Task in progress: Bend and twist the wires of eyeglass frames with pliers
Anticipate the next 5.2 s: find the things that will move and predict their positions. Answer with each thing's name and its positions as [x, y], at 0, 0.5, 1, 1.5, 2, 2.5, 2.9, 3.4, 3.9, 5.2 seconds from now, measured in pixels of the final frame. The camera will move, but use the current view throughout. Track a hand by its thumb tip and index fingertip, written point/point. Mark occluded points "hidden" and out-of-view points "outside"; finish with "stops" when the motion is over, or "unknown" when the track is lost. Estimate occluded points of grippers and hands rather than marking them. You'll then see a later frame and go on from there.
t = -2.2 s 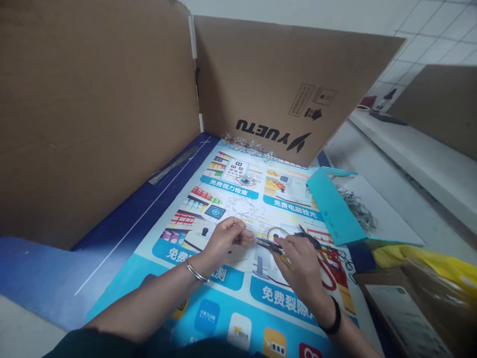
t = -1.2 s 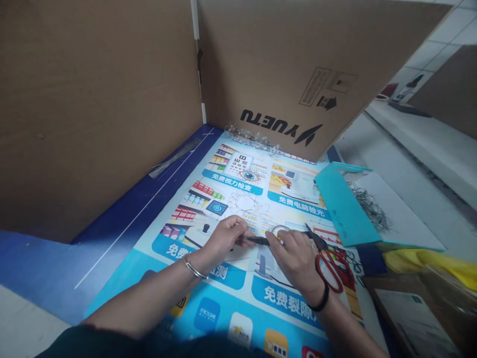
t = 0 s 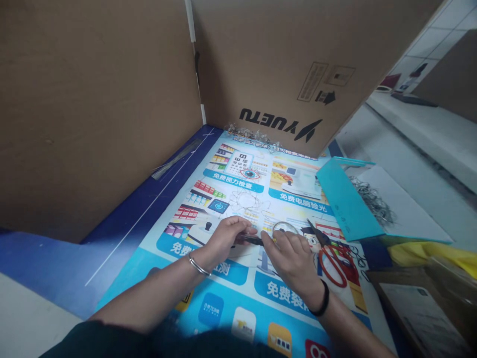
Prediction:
yellow-handled pliers: [260, 242] [257, 242] [257, 243] [258, 242] [261, 244] [266, 247] [274, 237] [270, 231] stops
thin wire eyeglass frame: [243, 238] [242, 239] [242, 239] [243, 238] [249, 238] [251, 240] [251, 227] [249, 226] stops
left hand: [250, 221]/[251, 226] [251, 224]/[249, 229] [252, 224]/[249, 231] [251, 224]/[250, 231] [251, 225]/[253, 231] [254, 232]/[258, 235] [249, 223]/[252, 223] stops
right hand: [271, 245]/[262, 235] [268, 244]/[258, 236] [268, 244]/[259, 236] [267, 244]/[260, 236] [264, 249]/[263, 241] [266, 250]/[267, 245] [274, 243]/[271, 235] [269, 237]/[267, 234] [270, 232]/[267, 227] [267, 235]/[264, 231]

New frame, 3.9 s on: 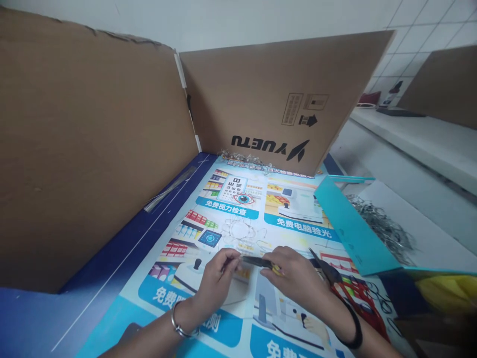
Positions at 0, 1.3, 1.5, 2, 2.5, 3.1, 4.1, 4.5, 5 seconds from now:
yellow-handled pliers: [265, 264] [263, 267] [261, 267] [260, 266] [259, 267] [261, 263] [266, 223] [264, 227] [264, 228]
thin wire eyeglass frame: [240, 259] [239, 259] [239, 259] [235, 256] [236, 257] [239, 259] [235, 215] hidden hidden
left hand: [236, 259]/[239, 259] [235, 261]/[237, 257] [237, 265]/[238, 255] [231, 257]/[230, 247] [231, 258]/[234, 251] [236, 256]/[242, 263] [230, 213]/[235, 216] [241, 223]/[248, 221] [241, 224]/[244, 227]
right hand: [264, 269]/[261, 262] [260, 273]/[257, 267] [259, 275]/[255, 269] [258, 273]/[258, 264] [257, 274]/[256, 267] [260, 268]/[258, 262] [264, 227]/[267, 225] [264, 230]/[267, 228] [264, 232]/[267, 230]

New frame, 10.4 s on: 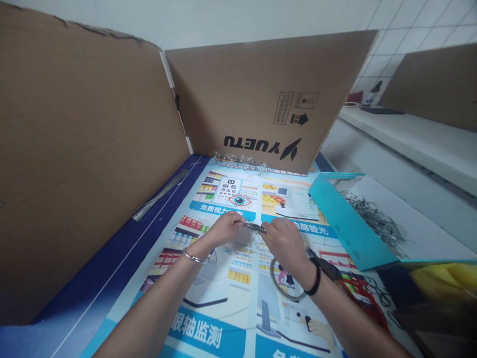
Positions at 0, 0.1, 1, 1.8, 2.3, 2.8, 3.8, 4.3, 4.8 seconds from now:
yellow-handled pliers: [259, 229] [260, 229] [262, 227] [265, 227] stops
thin wire eyeglass frame: [244, 229] [244, 228] [239, 220] [244, 221] [242, 220] [248, 223] [250, 228] [252, 230] [251, 232]
left hand: [242, 223]/[245, 230] [241, 223]/[245, 229] [234, 213]/[236, 218] [238, 216]/[238, 219] [237, 215]/[237, 220] [243, 224]/[243, 227] [238, 223]/[238, 226] [235, 226]/[251, 214] [247, 232]/[249, 231]
right hand: [262, 234]/[264, 228] [263, 232]/[263, 226] [264, 230]/[266, 227] [269, 230]/[271, 229] [267, 230]/[268, 227] [269, 227]/[269, 223] [274, 227]/[274, 229] [274, 228]/[276, 229] [272, 230]/[273, 230]

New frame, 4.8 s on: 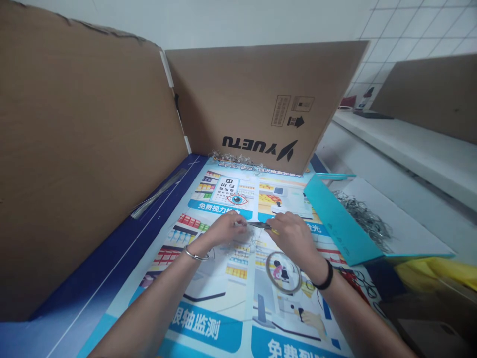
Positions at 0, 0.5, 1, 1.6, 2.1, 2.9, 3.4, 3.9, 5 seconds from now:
thin wire eyeglass frame: [248, 230] [247, 229] [246, 231] [243, 240] [242, 242] [246, 239] [244, 240] stops
left hand: [244, 229]/[247, 229] [241, 226]/[241, 226] [244, 226]/[247, 219] [247, 234]/[246, 234] [244, 232]/[244, 233] [249, 234]/[249, 235] [252, 233]/[247, 238] [249, 234]/[244, 236] [245, 234]/[251, 235]

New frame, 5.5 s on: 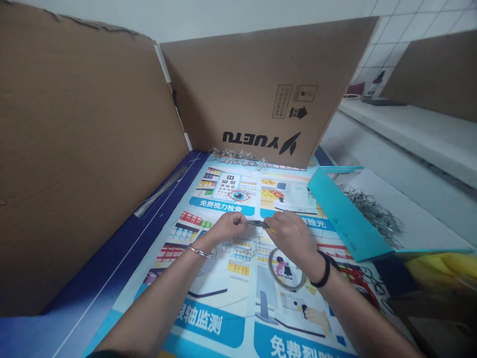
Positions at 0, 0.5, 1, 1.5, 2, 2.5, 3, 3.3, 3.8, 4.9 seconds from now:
yellow-handled pliers: [262, 225] [262, 225] [263, 225] [263, 225] [264, 225] [263, 228] [263, 228] [264, 229] [264, 230] [283, 231]
right hand: [268, 225]/[269, 227] [268, 226]/[270, 228] [269, 226]/[270, 229] [268, 226]/[268, 227] [268, 228]/[267, 225] [269, 230]/[268, 227] [270, 231]/[271, 231] [271, 233]/[271, 233] [270, 231]/[271, 232] [282, 233]/[289, 234]

